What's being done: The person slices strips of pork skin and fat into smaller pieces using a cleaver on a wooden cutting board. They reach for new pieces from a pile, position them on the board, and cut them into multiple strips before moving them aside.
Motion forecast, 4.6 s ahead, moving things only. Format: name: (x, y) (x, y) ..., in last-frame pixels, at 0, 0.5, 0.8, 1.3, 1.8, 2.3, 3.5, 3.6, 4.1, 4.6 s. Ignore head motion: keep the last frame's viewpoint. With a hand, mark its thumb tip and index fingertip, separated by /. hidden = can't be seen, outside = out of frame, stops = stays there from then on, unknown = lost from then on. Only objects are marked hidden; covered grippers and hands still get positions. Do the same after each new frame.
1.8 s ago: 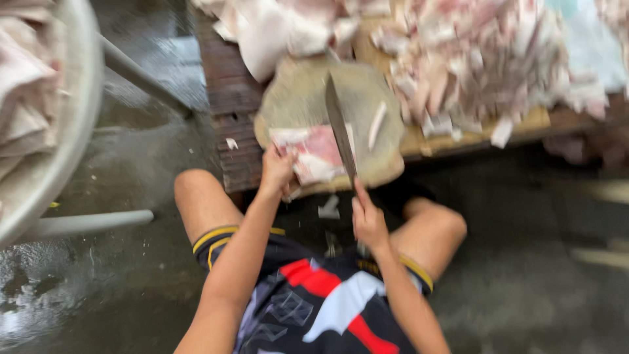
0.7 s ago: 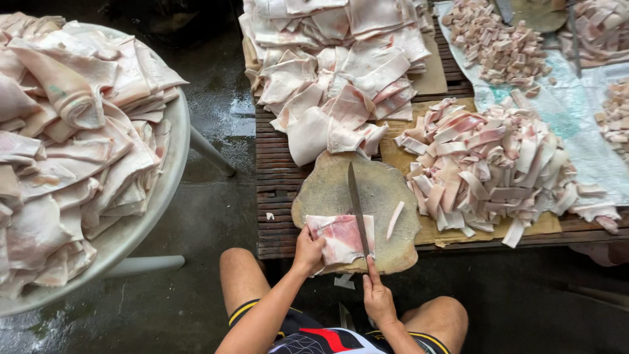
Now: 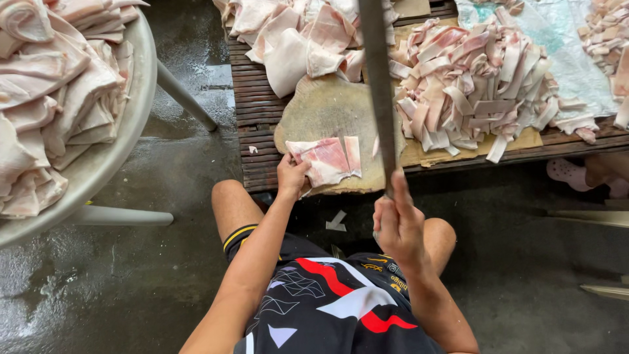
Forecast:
long cleaver knife: (381, 98) (337, 149) (341, 145) (324, 150) (321, 146) (333, 139) (315, 165) (314, 166) (313, 151) (305, 160)
left hand: (309, 163)/(303, 152) (306, 161)/(301, 149) (306, 158)/(305, 150) (302, 154)/(304, 150) (301, 151)/(302, 147) (300, 154)/(303, 149) (304, 147)/(304, 153) (299, 147)/(298, 154) (291, 175)/(288, 168) (285, 169)/(286, 167)
right hand: (380, 204)/(390, 175) (352, 210)/(353, 189) (351, 206)/(354, 185) (339, 204)/(340, 181) (343, 205)/(346, 183) (350, 202)/(352, 176) (341, 225)/(341, 201) (342, 236)/(340, 212) (330, 219)/(333, 193) (325, 224)/(327, 201)

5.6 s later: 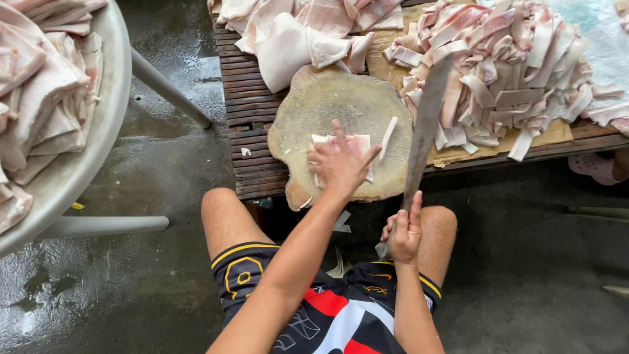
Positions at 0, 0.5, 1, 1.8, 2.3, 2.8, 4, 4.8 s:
long cleaver knife: (423, 143) (415, 153) (390, 157) (516, 69) (464, 61) (394, 132) (377, 160) (404, 92)
small pink pork skin piece: (344, 155) (338, 153) (323, 165) hidden hidden hidden hidden hidden
thin white pork strip: (388, 138) (379, 131) (353, 112) hidden hidden hidden hidden hidden
triangular pale pork skin piece: hidden hidden hidden outside outside (309, 80) (316, 154) (306, 153)
left hand: (377, 145)/(332, 123) (358, 149)/(344, 127) (333, 144)/(332, 130) (375, 15)/outside outside (272, 90)/(258, 68) (292, 159)/(290, 147) (271, 153)/(270, 137)
right hand: (398, 213)/(418, 191) (399, 214)/(415, 194) (389, 218)/(399, 196) (476, 126)/(497, 113) (439, 131)/(458, 112) (390, 198)/(402, 173) (382, 214)/(388, 192) (389, 213)/(404, 183)

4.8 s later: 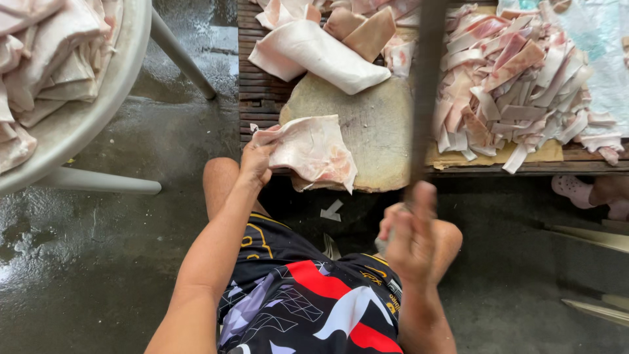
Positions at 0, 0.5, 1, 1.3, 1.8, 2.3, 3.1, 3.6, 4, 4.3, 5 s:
long cleaver knife: (424, 103) (342, 139) (338, 140) (408, 101) (343, 133) (343, 140) (339, 134) (362, 141) (379, 115) (408, 103) (373, 140)
triangular pale pork skin piece: (313, 149) (302, 147) (321, 148) (324, 142) (319, 140) (334, 151) (322, 138) (334, 159) (338, 141) (333, 147) (338, 149)
left hand: (278, 145)/(279, 129) (267, 145)/(265, 135) (296, 143)/(298, 128) (296, 144)/(298, 134) (291, 143)/(291, 128) (303, 141)/(302, 133) (295, 138)/(293, 130) (319, 152)/(326, 141) (310, 149)/(308, 143) (306, 153)/(304, 143) (308, 151)/(310, 145)
right hand: (394, 217)/(413, 190) (356, 205)/(361, 182) (348, 200)/(352, 176) (388, 214)/(404, 186) (355, 207)/(358, 185) (356, 204)/(361, 181) (350, 209)/(353, 187) (367, 200)/(374, 178) (377, 205)/(389, 178) (371, 225)/(387, 214) (373, 199)/(382, 177)

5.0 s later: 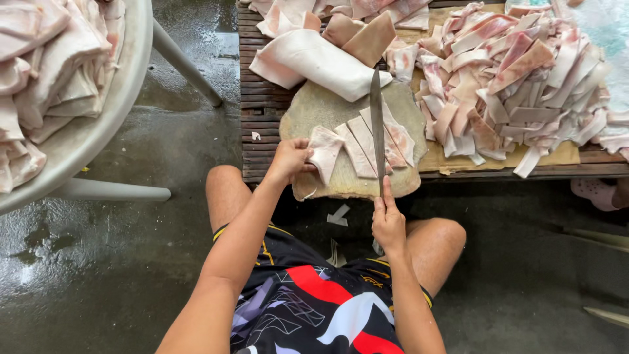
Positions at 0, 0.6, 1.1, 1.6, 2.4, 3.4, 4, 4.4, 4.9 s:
long cleaver knife: (378, 138) (371, 107) (338, 146) (374, 105) (394, 136) (451, 113) (409, 145) (410, 147) (404, 162)
triangular pale pork skin piece: (342, 148) (343, 141) (349, 143) (356, 136) (375, 135) (380, 128) (370, 143) (365, 147) (375, 141)
left hand: (313, 149)/(316, 144) (313, 140)/(328, 130) (314, 146)/(309, 138) (306, 149)/(304, 150) (344, 160)/(361, 129) (375, 147)/(397, 135) (372, 153)/(369, 124) (362, 155)/(351, 134) (358, 149)/(358, 133)
right hand: (378, 198)/(387, 176) (380, 219)/(392, 188) (345, 206)/(347, 184) (368, 221)/(379, 194) (381, 213)/(394, 191) (413, 180)/(435, 165) (393, 193)/(409, 175) (396, 198)/(410, 180) (385, 218)/(403, 199)

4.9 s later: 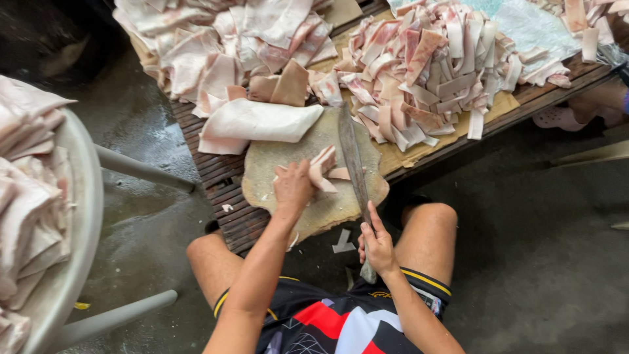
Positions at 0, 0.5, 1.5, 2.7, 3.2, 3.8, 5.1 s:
long cleaver knife: (354, 172) (394, 96) (344, 158) (390, 79) (333, 178) (355, 206) (412, 141)
triangular pale pork skin piece: (314, 172) (362, 72) hidden hidden hidden hidden hidden
large white pork skin sheet: (260, 123) (260, 123) (260, 123) (247, 114) (216, 111) (296, 163) (313, 145)
left hand: (313, 180)/(306, 168) (357, 96)/(349, 88) (311, 191)/(298, 181) (286, 125)/(269, 110) (225, 109)/(232, 102) (247, 161)/(221, 144) (257, 140)/(259, 134)
right hand: (363, 226)/(370, 202) (395, 168)/(403, 145) (354, 214)/(361, 189) (385, 150)/(398, 125) (348, 229)/(353, 205) (362, 207)/(358, 205) (407, 219)/(420, 190)

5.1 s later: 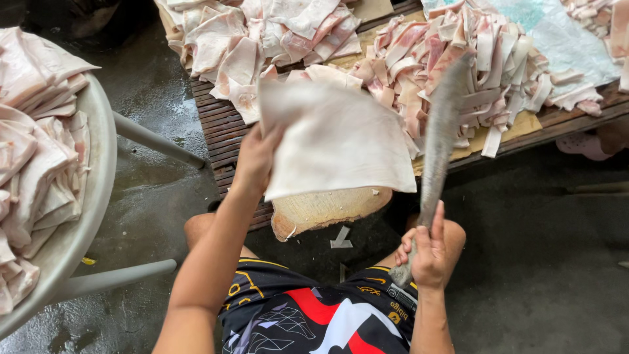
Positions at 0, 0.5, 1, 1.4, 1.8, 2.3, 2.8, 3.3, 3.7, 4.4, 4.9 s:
long cleaver knife: (436, 152) (322, 174) (469, 116) (337, 172) (345, 155) (344, 147) (337, 168) (314, 165) (311, 167) (306, 175) (302, 162)
large white pork skin sheet: (336, 143) (320, 167) (321, 166) (317, 172) (318, 172) (315, 167) (311, 171) (308, 173) (318, 170) (322, 172) (316, 165)
left hand: (282, 129)/(284, 123) (273, 183)/(273, 173) (271, 181)/(276, 178) (268, 184)/(271, 179) (268, 189)/(270, 181) (264, 186)/(267, 180) (263, 185)/(265, 177) (268, 172)/(264, 161) (280, 169)/(277, 160) (274, 172)/(274, 167) (282, 176)/(284, 169)
right hand: (419, 229)/(436, 202) (341, 236)/(344, 211) (420, 237)/(454, 212) (359, 234)/(358, 211) (365, 236)/(365, 211) (367, 223)/(367, 198) (355, 233)/(356, 208) (336, 224)/(334, 201) (335, 231)/(335, 207) (333, 232)/(328, 215) (328, 219)/(326, 196)

